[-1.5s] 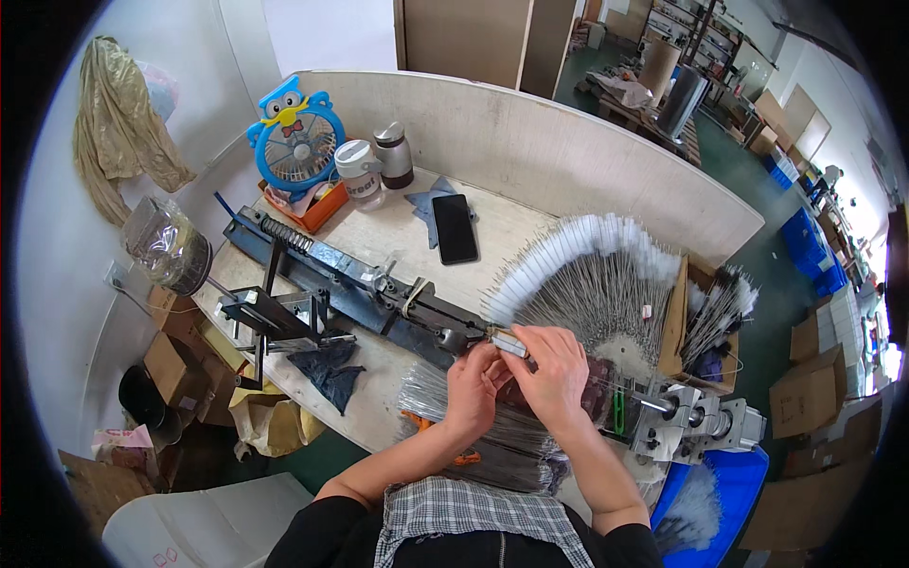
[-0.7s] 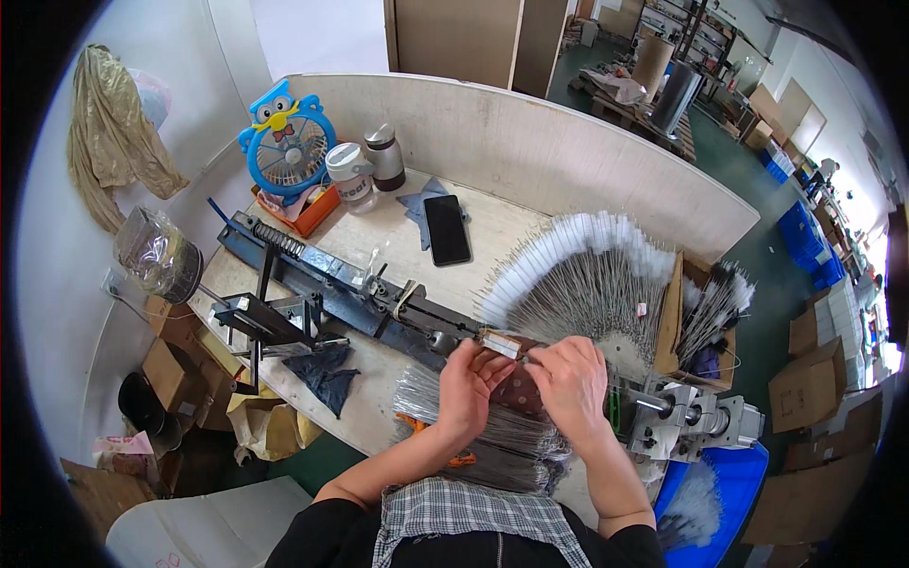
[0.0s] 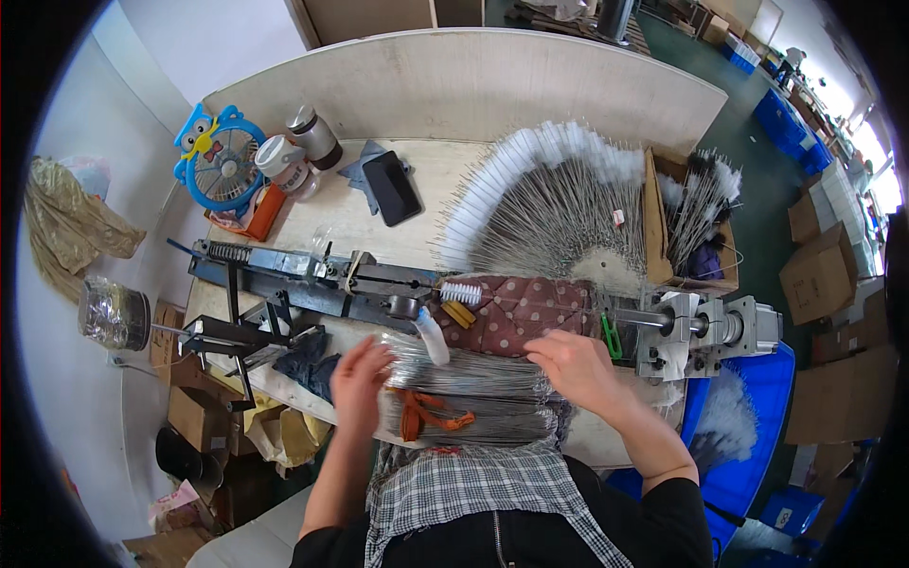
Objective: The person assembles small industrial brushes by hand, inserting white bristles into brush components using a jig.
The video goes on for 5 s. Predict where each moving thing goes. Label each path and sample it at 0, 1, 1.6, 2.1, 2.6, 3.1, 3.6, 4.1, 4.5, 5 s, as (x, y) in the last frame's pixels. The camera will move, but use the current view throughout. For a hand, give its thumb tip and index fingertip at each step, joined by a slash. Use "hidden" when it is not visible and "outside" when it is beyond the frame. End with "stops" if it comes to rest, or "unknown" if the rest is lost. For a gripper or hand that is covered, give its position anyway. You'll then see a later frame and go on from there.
brass bristle clip: (457, 312) (457, 312) (457, 312) (457, 312) (457, 312) (457, 312) (457, 312) (469, 335) (466, 343) (522, 301)
white-wrapped clamp lever: (430, 335) (439, 335) (404, 338) (404, 338) (404, 338) (450, 337) (435, 335) (424, 340) stops
wire-stem brush with white bristles: (460, 294) (460, 294) (460, 294) (475, 275) hidden hidden hidden hidden hidden hidden
wire-stem brush with white bristles: hidden hidden (539, 344) (551, 156) (456, 292) hidden hidden hidden hidden hidden
left hand: (373, 357)/(373, 341) (445, 331)/(447, 325) (479, 415)/(495, 416) (587, 306)/(588, 300) (478, 374)/(485, 370) (415, 316)/(435, 343) (458, 332)/(456, 326) (327, 333)/(339, 335) (306, 343)/(315, 345) (495, 310)/(506, 311)
right hand: (535, 357)/(531, 350) (560, 366)/(561, 360) (619, 326)/(610, 313) (622, 279)/(620, 269) (497, 305)/(502, 295) (444, 297)/(449, 291) (477, 315)/(476, 305) (467, 342)/(477, 330) (482, 342)/(487, 332) (536, 303)/(537, 291)

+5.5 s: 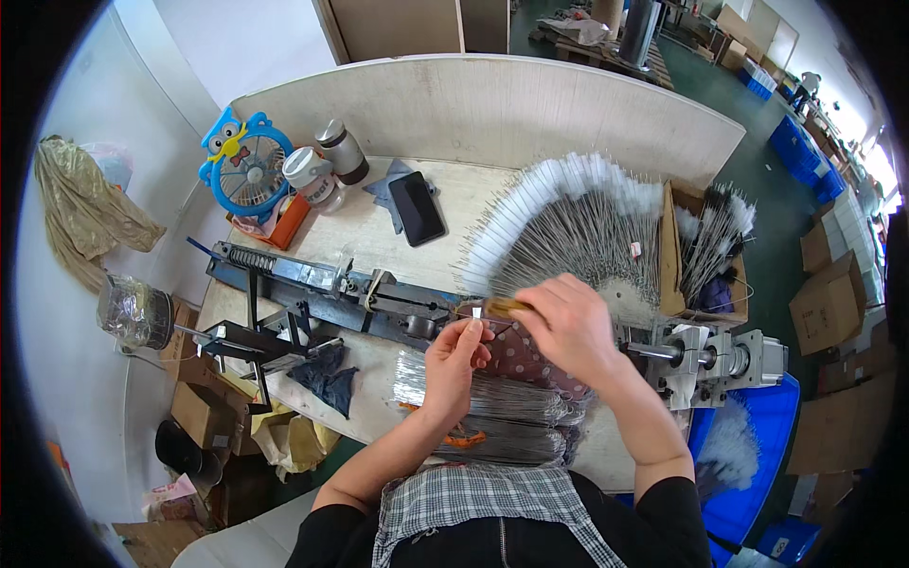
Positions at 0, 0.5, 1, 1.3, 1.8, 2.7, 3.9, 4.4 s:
brass bristle clip: (504, 308) (488, 322) (477, 312) (478, 311) (474, 309) (477, 308) (478, 336) (478, 336)
wire-stem brush with white bristles: (463, 304) (475, 318) (477, 317) (476, 316) (476, 318) (478, 317) (491, 318) (491, 318)
left hand: (475, 326)/(484, 325) (463, 315)/(491, 328) (466, 322)/(477, 318) (476, 323)/(478, 318) (459, 322)/(479, 319) (477, 323)/(479, 317) (286, 375)/(301, 366) (305, 384)/(316, 380)
right hand: (521, 316)/(525, 304) (493, 313)/(496, 308) (492, 330)/(491, 307) (502, 333)/(495, 314) (481, 327)/(475, 301) (498, 331)/(500, 310) (568, 392)/(566, 384) (591, 397)/(582, 392)

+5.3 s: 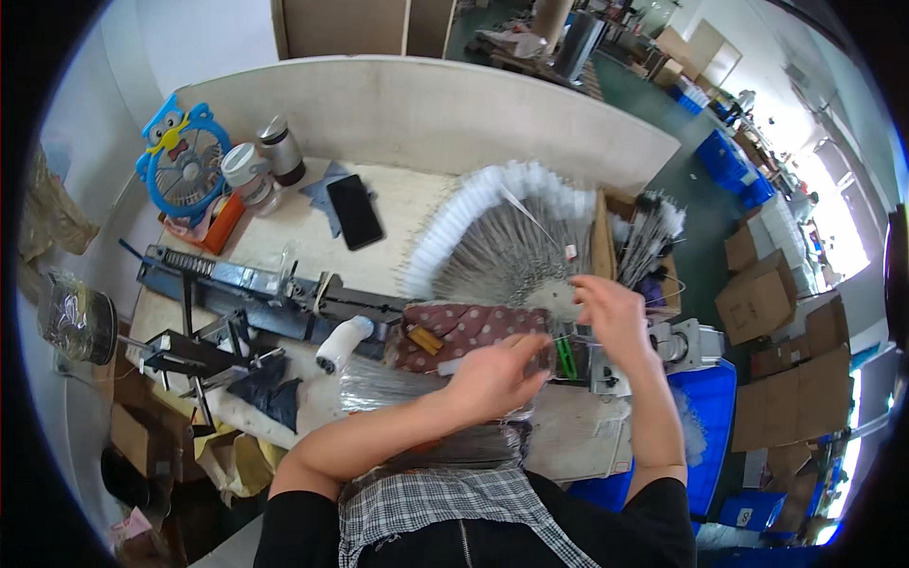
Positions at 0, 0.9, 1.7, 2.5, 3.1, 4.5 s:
brass bristle clip: (425, 339) (425, 339) (425, 339) (430, 366) (492, 328) (429, 318)
white-wrapped clamp lever: (342, 344) (342, 344) (405, 360) stops
wire-stem brush with white bristles: (525, 213) (405, 311) hidden hidden hidden (425, 319)
left hand: (547, 372)/(544, 364) (361, 369)/(375, 377) (418, 354)/(418, 350) (259, 365)/(266, 367) (467, 334)/(475, 335) (414, 323)/(428, 319)
right hand: (586, 297)/(578, 285) (416, 327)/(418, 320) (457, 359)/(455, 349) (443, 370)/(445, 356) (506, 327)/(501, 313) (441, 330)/(440, 308)

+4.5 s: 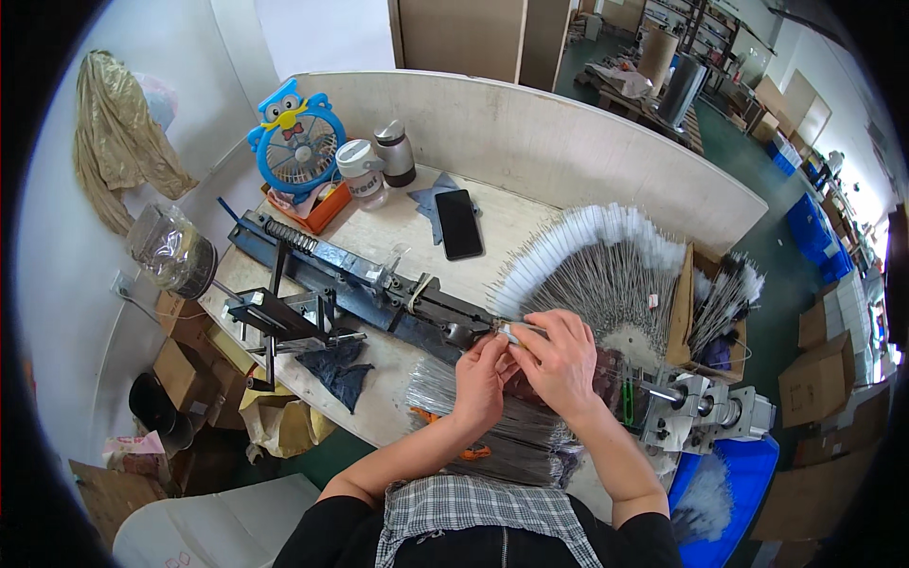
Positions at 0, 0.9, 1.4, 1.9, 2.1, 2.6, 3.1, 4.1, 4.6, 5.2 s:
brass bristle clip: (511, 332) (502, 328) (505, 328) (505, 330) (512, 352) stops
white-wrapped clamp lever: (474, 370) (474, 370) (474, 370) (474, 370) (474, 370) (474, 370) (474, 370) (474, 370) (437, 354) (390, 332)
wire-stem brush with white bristles: (507, 332) (510, 336) (513, 337) (510, 337) (518, 339) (518, 339) (518, 339) (524, 383) hidden hidden
folded metal wire stem: hidden hidden hidden hidden hidden hidden hidden (702, 257) (607, 289) (480, 324)
left hand: (495, 336)/(508, 334) (493, 338)/(502, 336) (505, 342)/(507, 335) (461, 331)/(504, 332) (456, 332)/(505, 334) (412, 364)/(413, 352) (255, 368)/(272, 370) (597, 409)/(604, 396) (594, 353)/(598, 343) (394, 334)/(425, 360)

